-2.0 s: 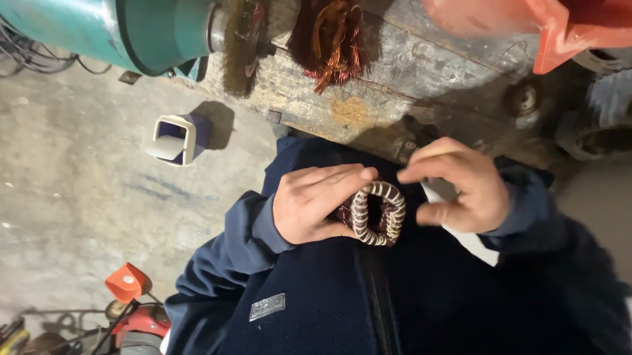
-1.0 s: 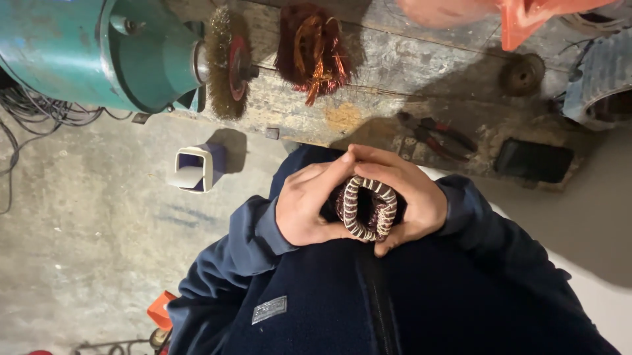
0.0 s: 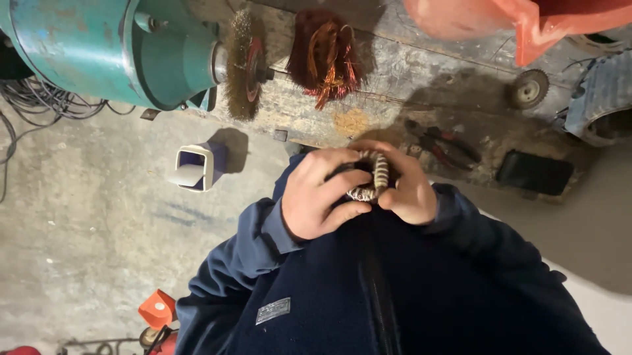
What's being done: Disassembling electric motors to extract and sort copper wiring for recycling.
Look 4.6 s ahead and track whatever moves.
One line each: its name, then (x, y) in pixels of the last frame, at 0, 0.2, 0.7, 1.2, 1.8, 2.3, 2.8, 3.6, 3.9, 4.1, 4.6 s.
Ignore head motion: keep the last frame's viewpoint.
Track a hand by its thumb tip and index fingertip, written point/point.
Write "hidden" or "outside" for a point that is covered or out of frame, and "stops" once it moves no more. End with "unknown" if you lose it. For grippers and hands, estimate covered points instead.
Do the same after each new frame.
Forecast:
dark copper winding with white lacing and long cut ends: (367, 177) (352, 188) (349, 180) (355, 186) (326, 214) (335, 213) (331, 218) (345, 244) (347, 248) (347, 250) (338, 235)
left hand: (369, 210)/(362, 172) (346, 185)/(343, 172) (325, 152)/(338, 164) (326, 209)/(312, 159) (353, 230)/(325, 177) (352, 227)/(333, 180) (354, 239)/(335, 186) (346, 254)/(356, 228) (356, 257)/(359, 227) (354, 257)/(356, 228) (349, 263)/(341, 206)
right hand: (385, 208)/(362, 144) (391, 190)/(348, 151) (354, 215)/(354, 142) (368, 209)/(351, 149) (352, 258)/(327, 177) (351, 228)/(336, 176) (373, 243)/(364, 194) (384, 243)/(379, 243) (383, 251)/(373, 256) (388, 255)/(383, 255) (374, 247)/(387, 228)

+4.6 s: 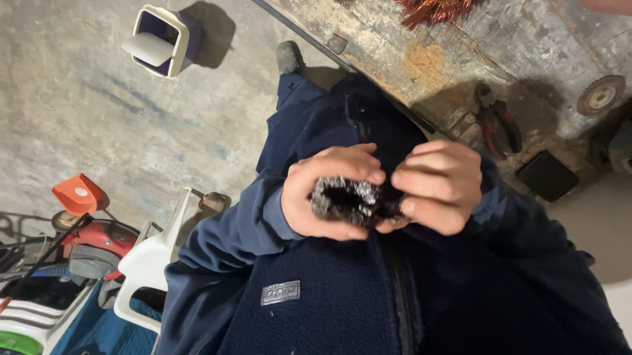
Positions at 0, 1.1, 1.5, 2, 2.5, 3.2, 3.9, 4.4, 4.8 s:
dark copper winding with white lacing and long cut ends: (353, 201) (352, 171) (351, 194) (333, 146) (335, 140) (310, 134) (354, 146) (335, 148) (319, 104)
left hand: (361, 234)/(364, 171) (330, 184)/(362, 132) (352, 240)/(350, 167) (307, 159)/(332, 104) (321, 153)/(335, 98) (292, 148)/(303, 89) (349, 175)/(381, 81) (344, 171)/(341, 129) (340, 143)/(327, 96)
right hand: (390, 218)/(414, 206) (369, 218)/(400, 162) (389, 198)/(410, 190) (359, 180)/(390, 160) (349, 169)/(363, 161) (332, 176)/(353, 155) (357, 147)/(365, 129) (348, 157)/(350, 147) (378, 138)/(399, 100)

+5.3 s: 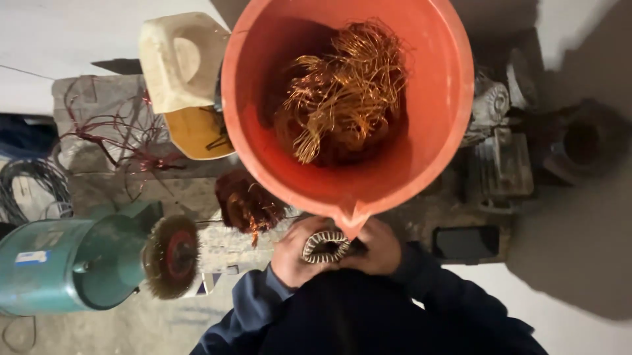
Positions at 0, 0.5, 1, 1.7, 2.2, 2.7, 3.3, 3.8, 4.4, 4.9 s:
dark copper winding with white lacing and long cut ends: (327, 248) (371, 183) (432, 94) stops
thin ring-shaped copper winding with beige lacing: hidden hidden hidden hidden hidden hidden hidden hidden (243, 187) (251, 221)
tangle of bright copper wire: (344, 91) (344, 91) (344, 91) (322, 85) (328, 92) (331, 84) (337, 80) (328, 75) (311, 65) (319, 69)
left hand: (334, 264)/(322, 225) (351, 223)/(353, 199) (326, 170)/(314, 116) (323, 133)/(326, 113) (329, 146)/(339, 127) (315, 32)/(311, 27) (333, 31)/(330, 27) (318, 4)/outside (251, 172)/(229, 170) (259, 205)/(224, 203)
right hand: (344, 257)/(344, 222) (395, 191)/(398, 169) (442, 126)/(451, 114) (297, 87)/(310, 61) (327, 116)/(327, 75) (327, 106)/(323, 70) (326, 101)/(330, 68) (318, 100)/(325, 63) (309, 85)/(322, 55) (340, 134)/(329, 97)

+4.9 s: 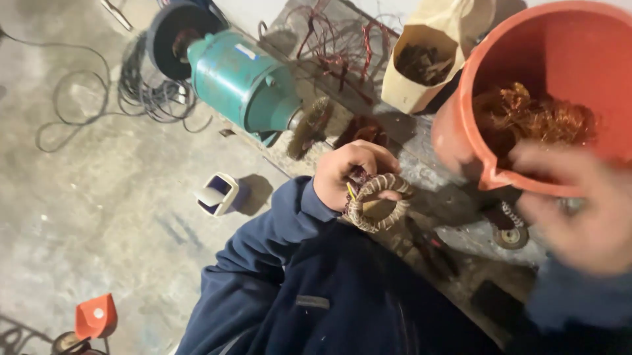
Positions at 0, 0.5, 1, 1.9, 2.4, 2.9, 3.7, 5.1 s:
thin ring-shaped copper winding with beige lacing: (379, 203) (423, 198) (426, 195) (419, 216) (405, 252) (418, 225) (433, 230) (423, 259)
left hand: (394, 195)/(368, 174) (391, 183)/(395, 167) (407, 196)/(411, 199) (394, 199)/(390, 207) (400, 275)/(405, 247) (410, 201)/(415, 218) (407, 201)/(426, 220) (414, 229)/(417, 251)
right hand: (509, 185)/(523, 149) (429, 210)/(425, 222) (429, 210)/(422, 220) (418, 244)/(427, 224) (410, 286)/(419, 256) (431, 232)/(418, 236) (469, 231)/(431, 234) (458, 260)/(448, 248)

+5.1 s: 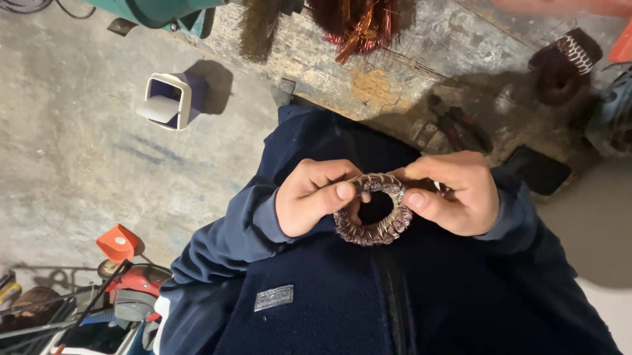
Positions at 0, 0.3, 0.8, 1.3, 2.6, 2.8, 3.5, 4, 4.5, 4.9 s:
dark copper winding with white lacing and long cut ends: (565, 54) (565, 54) (565, 54) (565, 54) (565, 54) (565, 54) (565, 54) (565, 54) (541, 55) (527, 56)
thin ring-shaped copper winding with beige lacing: (372, 209) (373, 208) (370, 210) (367, 221) (363, 222) (365, 224) (364, 224) (352, 226) (349, 227) (346, 227)
left hand: (350, 189)/(364, 199) (346, 185)/(365, 199) (343, 184)/(363, 198) (339, 195)/(364, 208) (335, 187)/(366, 199) (341, 198)/(362, 207) (340, 204)/(362, 206) (326, 209)/(346, 210) (321, 208)/(341, 211) (318, 206)/(338, 212)
right hand: (409, 194)/(397, 178) (410, 189)/(398, 177) (413, 191)/(392, 181) (418, 208)/(396, 200) (417, 223)/(385, 203) (415, 216)/(389, 201) (413, 205)/(402, 197) (397, 226)/(393, 219) (493, 61)/(512, 47) (523, 61)/(525, 53)

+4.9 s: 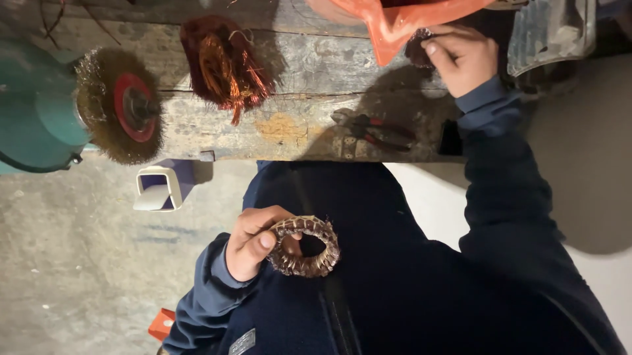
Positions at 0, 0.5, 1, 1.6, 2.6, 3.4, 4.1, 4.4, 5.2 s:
dark copper winding with white lacing and long cut ends: (423, 46) (432, 53) (437, 54) (434, 56) (402, 60) (267, 238) (269, 221) (274, 229) (274, 245)
thin ring-shaped copper winding with beige lacing: (303, 247) (305, 248) (307, 249) (307, 250) (273, 220) (250, 178) (259, 171) (264, 174) (271, 188)
left hand: (267, 236)/(297, 234) (268, 237)/(298, 236) (270, 237)/(300, 237) (273, 237)/(302, 237) (237, 226)/(270, 219) (250, 218)/(261, 181) (242, 195)/(264, 166) (244, 196)/(271, 170) (246, 210)/(276, 189)
right hand: (428, 50)/(427, 42) (427, 66)/(432, 42) (440, 56)/(449, 52) (434, 58)/(442, 44) (428, 59)/(433, 63) (288, 208)/(288, 203) (299, 198)/(282, 194) (307, 190)/(294, 196) (306, 202)/(292, 196)

